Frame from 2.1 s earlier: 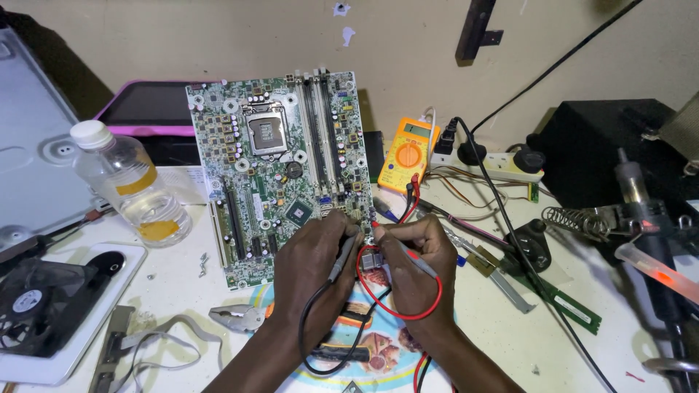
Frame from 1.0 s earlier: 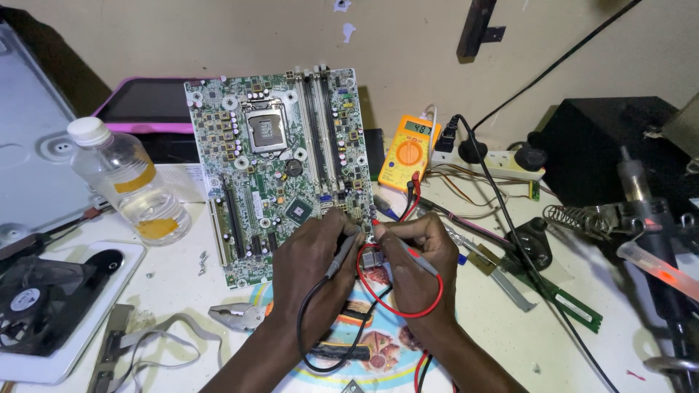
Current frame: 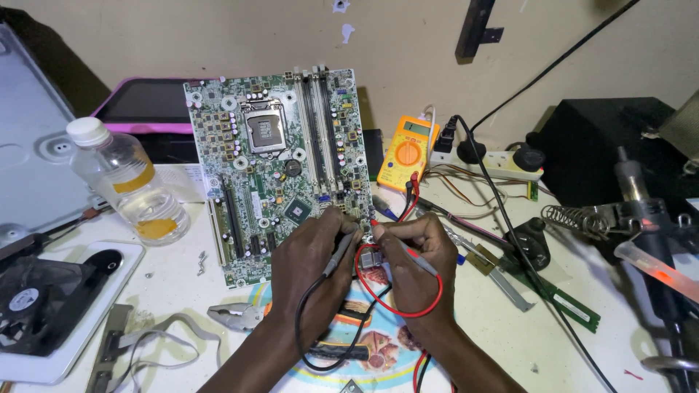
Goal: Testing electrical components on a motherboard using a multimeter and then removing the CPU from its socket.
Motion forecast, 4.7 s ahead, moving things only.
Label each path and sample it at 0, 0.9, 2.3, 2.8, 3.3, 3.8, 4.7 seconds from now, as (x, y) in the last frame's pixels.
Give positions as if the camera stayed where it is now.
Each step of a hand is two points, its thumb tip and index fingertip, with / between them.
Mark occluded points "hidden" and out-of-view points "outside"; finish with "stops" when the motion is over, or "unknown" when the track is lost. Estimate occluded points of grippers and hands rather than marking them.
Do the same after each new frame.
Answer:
grey probe with black lead: (339, 254) (340, 252) (338, 250) (338, 251) (338, 251) (324, 246) (269, 329)
left hand: (358, 233)/(353, 238) (359, 234)/(353, 239) (360, 233)/(347, 239) (359, 234)/(350, 241) (359, 233)/(349, 240) (355, 236)/(342, 240) (292, 317)/(306, 302)
right hand: (382, 229)/(389, 239) (381, 229)/(388, 240) (382, 230)/(390, 240) (382, 231)/(389, 240) (380, 230)/(389, 240) (394, 223)/(391, 219) (393, 232)/(388, 224)

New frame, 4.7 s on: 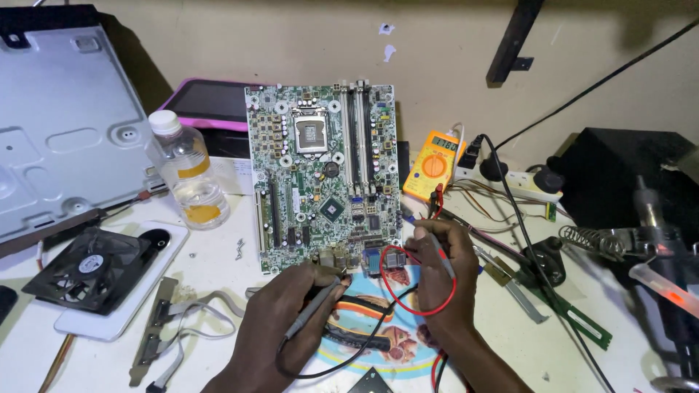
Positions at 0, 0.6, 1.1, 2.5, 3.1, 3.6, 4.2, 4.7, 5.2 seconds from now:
green motherboard: (325, 177) (325, 177) (326, 171) (324, 172) (330, 165) (334, 154) (331, 158) stops
grey probe with black lead: (313, 306) (312, 305) (312, 305) (323, 312) (317, 297) (314, 289) (333, 298) (337, 297) (333, 303)
grey probe with red lead: (439, 250) (441, 252) (431, 257) (433, 261) (450, 248) (440, 239) (435, 237) (393, 262) (398, 243)
left hand: (336, 296)/(345, 286) (335, 289)/(342, 269) (336, 288)/(336, 274) (341, 293)/(342, 281) (338, 282)/(337, 267) (331, 274)/(336, 246) (347, 274)/(350, 256) (345, 277)/(350, 249) (351, 267)/(348, 251)
right hand: (423, 233)/(418, 227) (422, 228)/(428, 222) (409, 237)/(414, 237) (406, 243)/(416, 246) (421, 235)/(427, 233) (409, 237)/(415, 223) (412, 234)/(411, 216) (376, 249)/(372, 233) (381, 221)/(379, 207)

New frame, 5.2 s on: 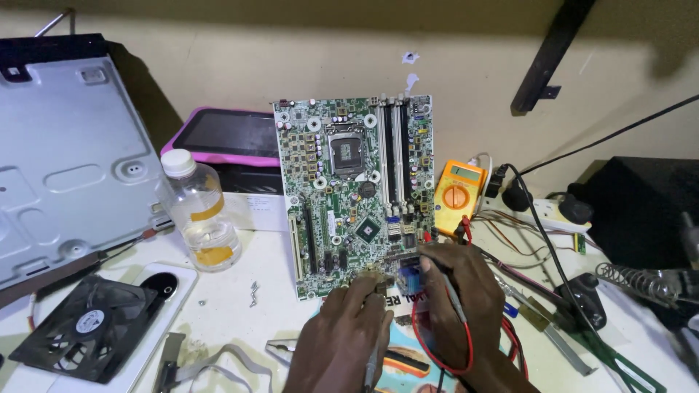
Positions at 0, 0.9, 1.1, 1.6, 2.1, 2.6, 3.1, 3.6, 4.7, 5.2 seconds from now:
green motherboard: (358, 196) (371, 196) (372, 193) (372, 194) (365, 204) (365, 205) (364, 205) (363, 205) (362, 203) (373, 196)
grey probe with black lead: (372, 360) (378, 351) (381, 345) (381, 348) (386, 345) hidden hidden hidden hidden (374, 313)
grey probe with red lead: (449, 288) (470, 263) (473, 267) (471, 269) (461, 257) (464, 259) (464, 257) (466, 257) (451, 309) (442, 321)
left hand: (390, 316)/(383, 297) (397, 322)/(390, 298) (396, 322)/(389, 299) (397, 324)/(392, 301) (396, 321)/(387, 306) (397, 322)/(390, 311) (393, 311)/(391, 299) (391, 309)/(387, 312) (397, 318)/(407, 294) (344, 185)/(350, 154)
right hand: (428, 264)/(423, 248) (443, 253)/(453, 225) (450, 252)/(457, 228) (451, 253)/(456, 227) (435, 254)/(440, 225) (444, 246)/(441, 227) (439, 247)/(438, 228) (441, 246)/(440, 227) (453, 355)/(448, 297) (429, 356)/(422, 314)

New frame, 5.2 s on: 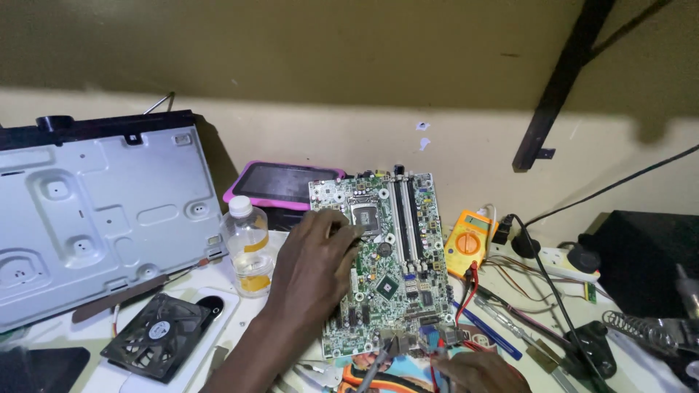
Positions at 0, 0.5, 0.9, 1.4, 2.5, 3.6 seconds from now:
grey probe with red lead: (442, 365) (439, 369) (419, 382) stops
blue toothbrush: (485, 330) (485, 330) (485, 330) (485, 330) (537, 309) (549, 320)
left hand: (356, 252)/(361, 227) (362, 243)/(361, 224) (358, 248)/(348, 212) (353, 242)/(347, 206) (359, 262)/(367, 237) (370, 268)/(380, 236)
right hand: outside/(426, 356) (428, 366)/(449, 391) (396, 260)/(378, 223) (376, 180)/(378, 167) (571, 327)/(567, 329) (585, 381)/(588, 388)

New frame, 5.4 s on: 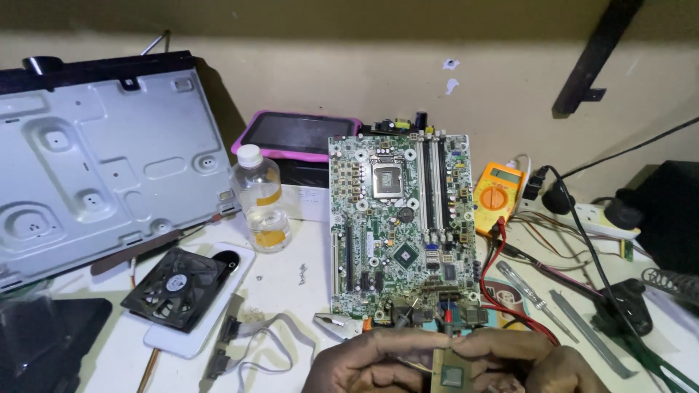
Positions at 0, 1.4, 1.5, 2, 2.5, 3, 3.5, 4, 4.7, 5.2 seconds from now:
square gold CPU chip: (451, 373) (526, 352) (526, 352) (526, 352) (526, 352) (526, 352) (526, 352) (526, 352) (525, 353) (502, 344)
blue toothbrush: hidden (551, 311) (558, 325) (556, 341) (548, 341) (562, 338) (562, 341) (564, 341) (542, 316) (554, 309)
clear plastic bottle with white cap: (262, 200) (372, 255) (383, 275) (377, 290) (376, 285) (375, 285) (375, 285) (373, 287) (286, 228) (290, 223)
right hand: (521, 359)/(506, 377) (561, 325)/(536, 312) (560, 333)/(543, 309) (553, 340)/(549, 337) (553, 343)/(547, 339) (567, 339)/(562, 335) (566, 342)/(560, 338) (570, 341)/(562, 337) (531, 370)/(531, 345) (508, 367)/(510, 339)

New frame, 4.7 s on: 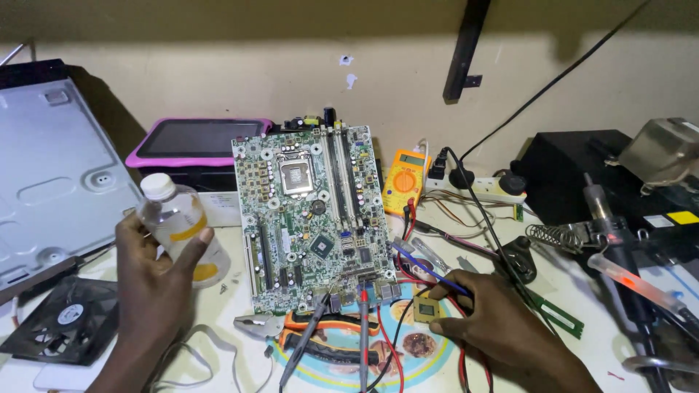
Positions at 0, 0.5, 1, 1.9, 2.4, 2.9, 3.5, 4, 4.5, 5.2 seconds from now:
square gold CPU chip: (426, 310) (399, 305) (351, 298) (341, 296) (341, 295) (320, 276) (335, 289) (337, 291) (347, 305) (338, 292)
blue toothbrush: (437, 275) (436, 266) (409, 252) (384, 301) (385, 311) (390, 292) (383, 309) (394, 305) (380, 306) hidden
left hand: (205, 235)/(160, 208) (345, 309)/(326, 253) (345, 317)/(356, 279) (343, 316)/(353, 285) (341, 317)/(343, 280) (319, 292)/(323, 271) (343, 314)/(335, 263) (348, 318)/(342, 271) (357, 331)/(351, 283) (338, 316)/(339, 272)
right hand: (430, 323)/(431, 302) (402, 323)/(406, 299) (419, 282)/(391, 279) (399, 308)/(389, 310) (400, 316)/(392, 317) (402, 296)/(395, 299) (394, 306)/(390, 312) (405, 304)/(399, 312) (392, 310)/(390, 312) (401, 297)/(402, 272)

